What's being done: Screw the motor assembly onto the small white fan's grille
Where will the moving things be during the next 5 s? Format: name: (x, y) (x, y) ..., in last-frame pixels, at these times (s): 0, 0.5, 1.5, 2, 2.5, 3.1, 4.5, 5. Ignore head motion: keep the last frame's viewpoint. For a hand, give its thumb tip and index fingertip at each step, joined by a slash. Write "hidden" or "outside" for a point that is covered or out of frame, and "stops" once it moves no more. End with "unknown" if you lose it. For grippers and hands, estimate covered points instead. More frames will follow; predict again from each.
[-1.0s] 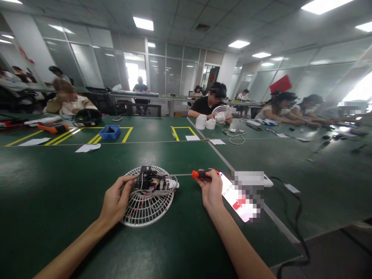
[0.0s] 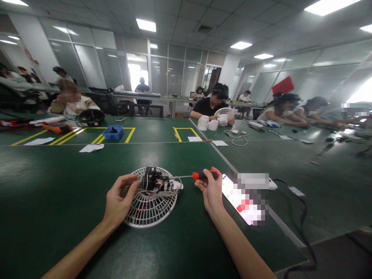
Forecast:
right hand: (203, 168)/(213, 169) (206, 171)/(215, 168) (208, 172)/(213, 169) (204, 175)/(209, 172) (202, 174)/(206, 174) (200, 172)/(203, 175) (202, 174)/(203, 171) (204, 174)/(204, 172)

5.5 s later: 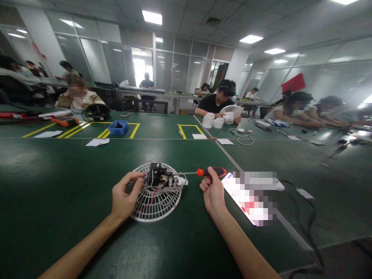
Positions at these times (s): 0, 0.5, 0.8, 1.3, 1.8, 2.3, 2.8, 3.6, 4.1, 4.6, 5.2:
white fan grille with motor assembly: (155, 191) (156, 191) (156, 192) (155, 191) (155, 191) (152, 193) (151, 193) (144, 196) (140, 201) (142, 200) (144, 198)
orange and black screwdriver: (201, 173) (202, 174) (201, 175) (202, 175) (202, 175) (198, 174) (197, 173) (193, 174) stops
left hand: (142, 179)/(143, 178) (141, 179)/(143, 176) (142, 179)/(143, 173) (142, 178)/(143, 175) (143, 178)/(142, 173) (140, 177)/(143, 172) (154, 182)/(147, 165) (154, 179)/(144, 168) (153, 180)/(142, 171) (152, 180)/(142, 170) (157, 180)/(149, 167)
right hand: (207, 166)/(211, 177) (209, 167)/(214, 179) (209, 167)/(214, 180) (208, 168)/(215, 181) (209, 167)/(215, 181) (204, 166)/(204, 176) (203, 170)/(205, 172) (199, 169)/(202, 166) (200, 168)/(202, 170) (196, 173)/(203, 166) (200, 170)/(205, 167)

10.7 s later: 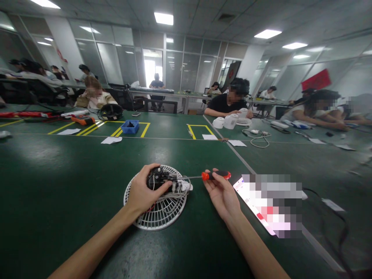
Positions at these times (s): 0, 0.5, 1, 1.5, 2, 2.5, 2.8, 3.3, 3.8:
orange and black screwdriver: (205, 176) (206, 177) (206, 175) (205, 176) (206, 176) (204, 176) (205, 176) (208, 180) (208, 190)
right hand: (212, 172)/(216, 171) (214, 169)/(216, 172) (213, 170)/(217, 173) (212, 176)/(218, 170) (215, 178)/(219, 172) (211, 171)/(214, 174) (211, 171)/(214, 174) (214, 170)/(214, 174) (203, 171)/(201, 179)

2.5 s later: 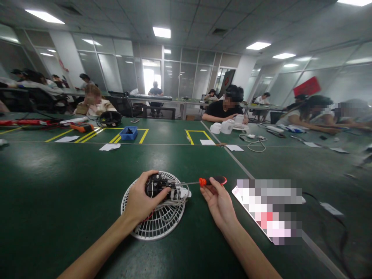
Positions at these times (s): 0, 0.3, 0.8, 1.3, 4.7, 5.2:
white fan grille with motor assembly: (155, 204) (154, 204) (154, 204) (153, 206) (48, 198) (48, 198)
orange and black screwdriver: (202, 182) (203, 182) (206, 186) (207, 196) (202, 183) (202, 183)
right hand: (208, 177)/(212, 180) (208, 176)/(212, 179) (212, 176)/(212, 180) (201, 177)/(199, 184) (204, 187)/(201, 176) (205, 188)/(202, 176)

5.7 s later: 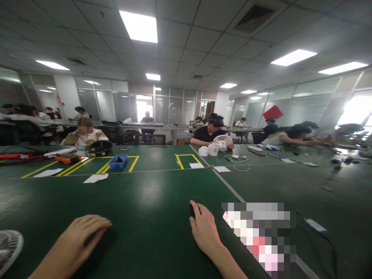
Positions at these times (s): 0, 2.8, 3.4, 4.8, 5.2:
white fan grille with motor assembly: (7, 250) (81, 233) (131, 222) (156, 218) (158, 217)
right hand: (194, 217)/(191, 202) (178, 229)/(170, 229) (181, 228)/(175, 230) (185, 213)/(188, 217) (184, 213)/(187, 217)

